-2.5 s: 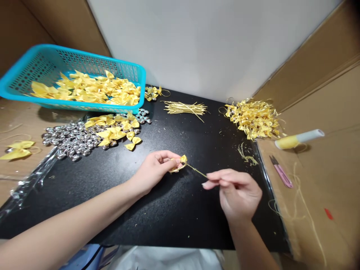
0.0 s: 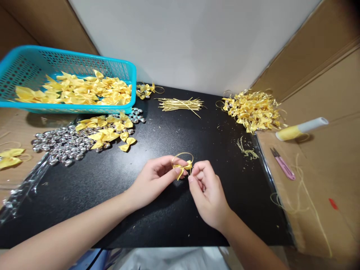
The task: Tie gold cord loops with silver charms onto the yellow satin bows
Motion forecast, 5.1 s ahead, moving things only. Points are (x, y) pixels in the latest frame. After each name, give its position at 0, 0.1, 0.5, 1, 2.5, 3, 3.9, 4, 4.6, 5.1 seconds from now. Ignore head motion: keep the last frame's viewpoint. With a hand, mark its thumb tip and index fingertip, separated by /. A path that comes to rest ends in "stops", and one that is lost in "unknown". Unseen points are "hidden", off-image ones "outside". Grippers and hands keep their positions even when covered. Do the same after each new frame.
left hand: (183, 170)/(187, 168) (185, 175)/(187, 168) (184, 176)/(187, 167) (184, 175)/(186, 167) (183, 169)/(173, 171) (182, 165)/(176, 169) (182, 167)/(177, 168) (182, 168)/(177, 169) (185, 170)/(176, 167) (181, 169)/(179, 166)

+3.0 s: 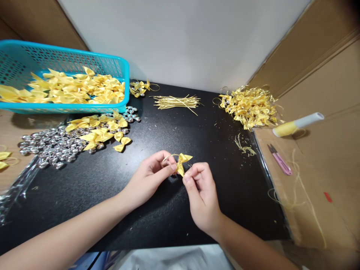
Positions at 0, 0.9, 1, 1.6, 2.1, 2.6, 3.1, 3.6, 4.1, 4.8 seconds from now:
right hand: (187, 176)/(188, 181) (189, 174)/(189, 179) (188, 175)/(190, 179) (187, 175)/(191, 180) (188, 174)/(192, 179) (189, 174)/(190, 179) (190, 175)/(193, 180) (191, 175)/(194, 181) stops

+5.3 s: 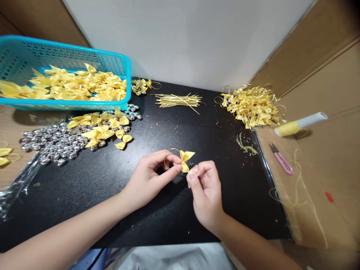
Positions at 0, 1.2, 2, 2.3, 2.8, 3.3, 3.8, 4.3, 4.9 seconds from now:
left hand: (182, 166)/(181, 167) (178, 167)/(177, 173) (177, 168)/(175, 174) (177, 168)/(175, 175) (176, 167)/(176, 173) (177, 164)/(173, 172) (182, 168)/(176, 174) (181, 167)/(167, 179) (183, 169)/(166, 179)
right hand: (193, 173)/(195, 179) (191, 174)/(196, 180) (190, 175)/(196, 182) (191, 175)/(197, 183) (190, 174)/(194, 181) (190, 177)/(192, 181) (189, 178)/(191, 182) (188, 177)/(190, 182) (186, 177)/(190, 181)

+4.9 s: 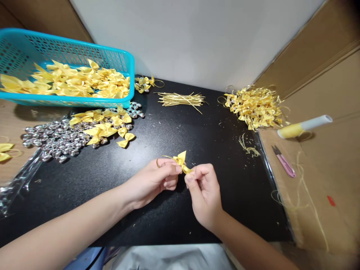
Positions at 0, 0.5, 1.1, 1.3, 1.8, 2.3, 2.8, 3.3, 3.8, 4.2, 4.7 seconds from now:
yellow satin bow with gold cord and silver charm: (182, 162) (184, 160) (182, 162) (182, 163) (183, 165) (183, 166) (182, 166) (182, 167) (183, 169) stops
left hand: (186, 169)/(169, 179) (185, 168)/(175, 156) (183, 165)/(178, 167) (183, 164)/(182, 163) (183, 164)/(182, 163) (182, 164)/(182, 162) (181, 164)/(182, 163) (184, 168)/(183, 164) (184, 174)/(187, 167) (183, 177)/(191, 168) (183, 177)/(192, 168)
right hand: (189, 177)/(193, 181) (193, 170)/(198, 174) (187, 172)/(191, 171) (188, 171)/(189, 170) (191, 169)/(189, 173) (192, 168)/(191, 172) (193, 169)/(192, 175) (192, 170)/(192, 176) (191, 171)/(191, 177) stops

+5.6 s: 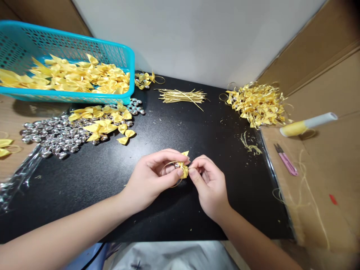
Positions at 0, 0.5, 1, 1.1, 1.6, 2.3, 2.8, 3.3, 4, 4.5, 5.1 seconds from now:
yellow satin bow with gold cord and silver charm: (183, 167) (183, 168) (183, 168) (183, 168) (183, 169) (183, 170) (182, 173) (183, 172) (183, 173) (182, 168) (180, 160)
left hand: (186, 173)/(187, 163) (187, 174)/(185, 162) (187, 174)/(186, 161) (187, 174)/(187, 161) (186, 171)/(185, 160) (187, 175)/(186, 163) (189, 177)/(186, 165) (189, 176)/(185, 163) (190, 177)/(186, 164) (186, 173)/(182, 161) (187, 170)/(187, 154)
right hand: (191, 169)/(190, 176) (189, 169)/(190, 177) (188, 170)/(189, 176) (189, 169)/(189, 176) (191, 168)/(191, 176) (192, 168)/(192, 176) (193, 170)/(191, 178) (191, 171)/(191, 180) (189, 172)/(189, 180) (194, 167)/(191, 171) (186, 168)/(180, 168)

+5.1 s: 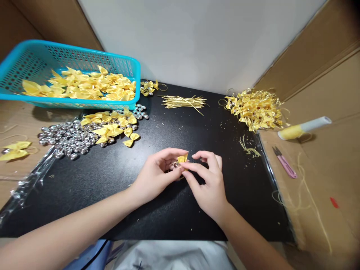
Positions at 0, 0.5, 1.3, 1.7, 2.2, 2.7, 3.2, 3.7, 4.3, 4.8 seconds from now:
yellow satin bow with gold cord and silver charm: (181, 161) (183, 166) (184, 167) (183, 164) (182, 162) (183, 164) (185, 165) (187, 166) (190, 171) (190, 170)
left hand: (188, 170)/(187, 156) (187, 175)/(188, 159) (189, 173)/(188, 163) (187, 167)/(187, 159) (185, 165)/(185, 157) (186, 158)/(185, 159) (188, 163)/(187, 160) (189, 166)/(176, 162) (189, 170)/(177, 166) (188, 172)/(190, 168)
right hand: (187, 169)/(181, 169) (186, 170)/(181, 171) (196, 169)/(196, 166) (191, 180)/(192, 179) (182, 200)/(181, 200) (186, 195)/(187, 192) (184, 207)/(186, 206) (197, 191)/(200, 188) (206, 162)/(206, 160) (198, 166)/(199, 163)

